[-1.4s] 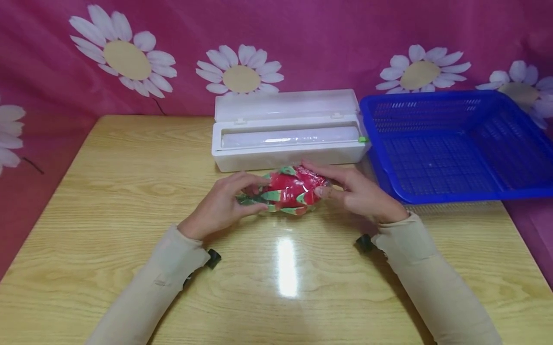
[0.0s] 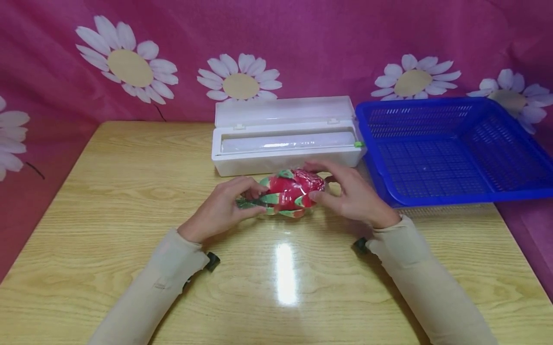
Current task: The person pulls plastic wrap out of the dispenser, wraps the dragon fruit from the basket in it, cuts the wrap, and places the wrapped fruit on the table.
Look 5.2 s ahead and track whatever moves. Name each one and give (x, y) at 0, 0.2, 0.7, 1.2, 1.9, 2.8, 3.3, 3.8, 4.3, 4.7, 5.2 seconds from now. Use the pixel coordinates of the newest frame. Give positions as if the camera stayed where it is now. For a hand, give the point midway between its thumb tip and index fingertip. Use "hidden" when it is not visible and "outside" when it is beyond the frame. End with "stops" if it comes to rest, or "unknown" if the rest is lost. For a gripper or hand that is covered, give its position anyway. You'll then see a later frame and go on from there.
left hand: (271, 201) (271, 201) (271, 201) (260, 197) (259, 203) (260, 204) (260, 204) (261, 205) (261, 208) (257, 206) (251, 205)
right hand: (308, 179) (301, 184) (296, 189) (310, 188) (320, 188) (328, 184) stops

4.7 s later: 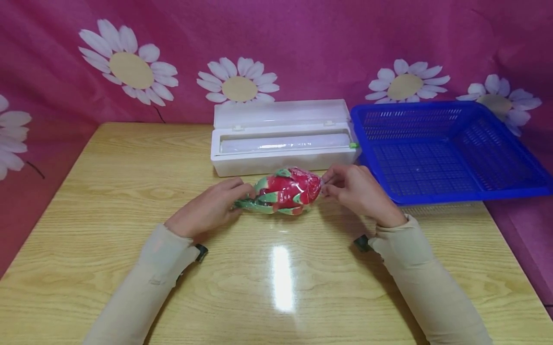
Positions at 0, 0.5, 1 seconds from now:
left hand: (256, 205) (249, 204) (241, 199)

